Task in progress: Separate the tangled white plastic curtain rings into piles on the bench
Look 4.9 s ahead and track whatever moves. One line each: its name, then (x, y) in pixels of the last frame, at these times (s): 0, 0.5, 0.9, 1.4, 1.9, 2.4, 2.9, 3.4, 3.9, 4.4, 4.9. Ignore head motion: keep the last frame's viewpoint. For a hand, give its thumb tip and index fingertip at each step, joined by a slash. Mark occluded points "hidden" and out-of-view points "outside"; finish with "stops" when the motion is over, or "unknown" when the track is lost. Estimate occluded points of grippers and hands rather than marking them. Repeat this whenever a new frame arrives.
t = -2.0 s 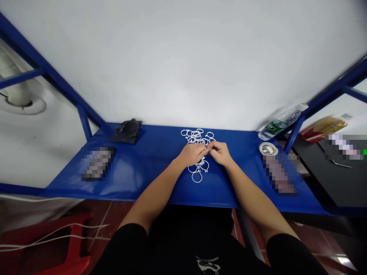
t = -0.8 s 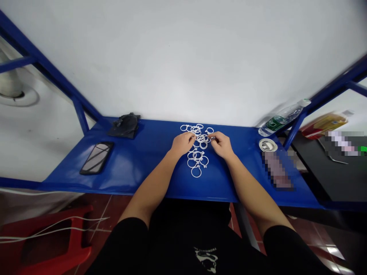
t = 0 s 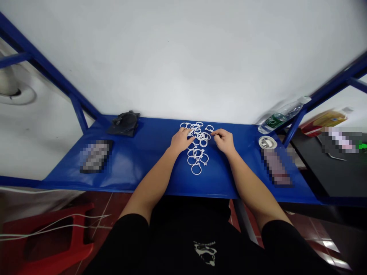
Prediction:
white plastic curtain ring: hidden hidden hidden hidden hidden (209, 141) (213, 143) (214, 145) stops
left hand: (193, 137)/(192, 130) (205, 143)/(208, 138) (198, 137)/(199, 134) (192, 135)/(193, 133) (190, 137)/(193, 132) (190, 134)/(192, 132) (192, 132)/(193, 130) (191, 131)/(192, 128) (190, 132)/(194, 129) (193, 133)/(196, 131) (194, 133)/(196, 131)
right hand: (216, 136)/(210, 135) (208, 143)/(204, 145) (213, 137)/(208, 133) (209, 140)/(205, 139) (209, 138)/(207, 136) (208, 141)/(207, 139) (210, 138)/(212, 137) (211, 136)/(211, 137) (214, 131)/(214, 131) (218, 132)/(217, 131) (214, 132)/(214, 135)

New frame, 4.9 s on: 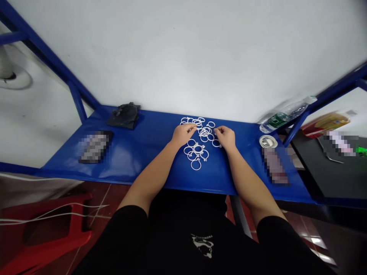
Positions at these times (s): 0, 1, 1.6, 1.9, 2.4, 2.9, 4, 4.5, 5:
white plastic curtain ring: (217, 131) (216, 128) (215, 128) (215, 129) (215, 129) (215, 129) (219, 125) stops
white plastic curtain ring: (194, 127) (192, 129) (193, 130) (195, 131) (196, 140) (196, 146) stops
left hand: (195, 129)/(197, 126) (191, 130)/(196, 130) (191, 132)/(194, 135) (191, 131)/(194, 136) (194, 135)/(199, 138) (188, 130)/(190, 125) (188, 126)/(194, 123) (190, 127)/(195, 125) (189, 128)/(195, 127)
right hand: (215, 129)/(215, 131) (216, 128)/(216, 124) stops

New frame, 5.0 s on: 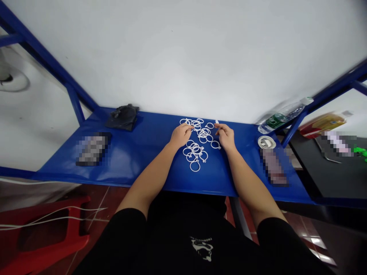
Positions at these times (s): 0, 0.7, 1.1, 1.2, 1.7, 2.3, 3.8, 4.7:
white plastic curtain ring: (217, 124) (216, 131) (217, 137) (216, 137) (207, 135) (205, 136) (204, 132) hidden
left hand: (188, 129)/(194, 128) (190, 130)/(194, 128) (191, 131)/(195, 129) (191, 131)/(195, 129) (189, 130)/(194, 128) (188, 130)/(195, 130) (199, 132)/(201, 129) (193, 124)/(193, 123)
right hand: (220, 130)/(214, 125) (216, 133)/(214, 128) (216, 136)/(216, 138) (216, 136)/(217, 140) (207, 137)/(204, 134) (208, 139)/(202, 136) (207, 135)/(202, 131) (207, 138)/(205, 138)

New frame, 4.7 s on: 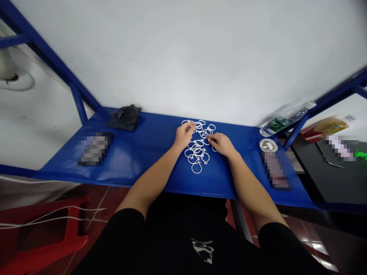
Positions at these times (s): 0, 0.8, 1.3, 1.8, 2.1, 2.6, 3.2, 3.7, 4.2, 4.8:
left hand: (195, 126)/(195, 124) (190, 130)/(196, 129) (203, 139)/(206, 140) (209, 146)/(207, 142) (208, 145)/(206, 141) (207, 144)/(206, 138) (206, 144)/(206, 142) (206, 144)/(204, 140) (208, 149)/(207, 141) (200, 141)/(202, 139)
right hand: (209, 139)/(207, 139) (216, 133)/(212, 129) (217, 132)/(214, 129) (217, 132)/(214, 129) (219, 134)/(214, 132) (219, 137)/(212, 137) (216, 138)/(210, 137) (217, 137)/(209, 135) (218, 136)/(210, 134) (219, 136)/(212, 137)

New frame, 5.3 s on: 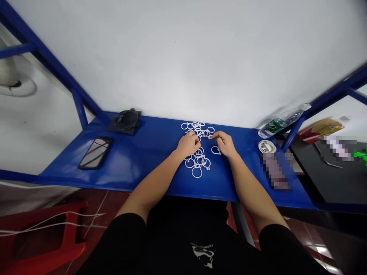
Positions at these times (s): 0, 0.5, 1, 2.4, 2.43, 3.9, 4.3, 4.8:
white plastic curtain ring: hidden hidden hidden (210, 139) (210, 139) (225, 130) stops
left hand: (199, 142)/(198, 143) (200, 144)/(201, 141) (200, 143)/(201, 142) (196, 133)/(195, 134) (195, 133)/(195, 134) (194, 134)/(198, 132) stops
right hand: (218, 138)/(212, 138) (217, 139)/(212, 139) (211, 142)/(207, 140) (210, 140)/(206, 138) (211, 140)/(207, 137) (228, 132)/(226, 130) (227, 132)/(224, 130) (226, 133)/(222, 129)

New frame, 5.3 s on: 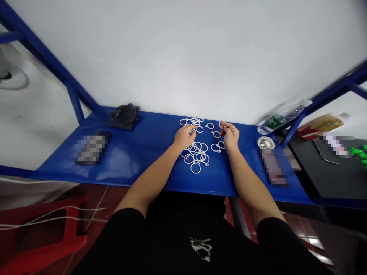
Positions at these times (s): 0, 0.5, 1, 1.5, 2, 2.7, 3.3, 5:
white plastic curtain ring: (221, 125) (211, 131) (200, 141) stops
white plastic curtain ring: (216, 134) (216, 134) (216, 134) (212, 136) (210, 137) (208, 138) (214, 129) (204, 137)
left hand: (194, 131)/(198, 128) (193, 130)/(198, 128) (191, 131)/(197, 130) (193, 133)/(199, 134) (194, 136)/(197, 141) (190, 131)/(195, 131) (187, 128)/(187, 129) unknown
right hand: (225, 129)/(221, 124) (215, 136)/(212, 130) (216, 134)/(213, 130) (209, 137)/(208, 135) (207, 137)/(206, 135) (206, 139)/(205, 137) (212, 129)/(211, 128) (210, 138)/(206, 136)

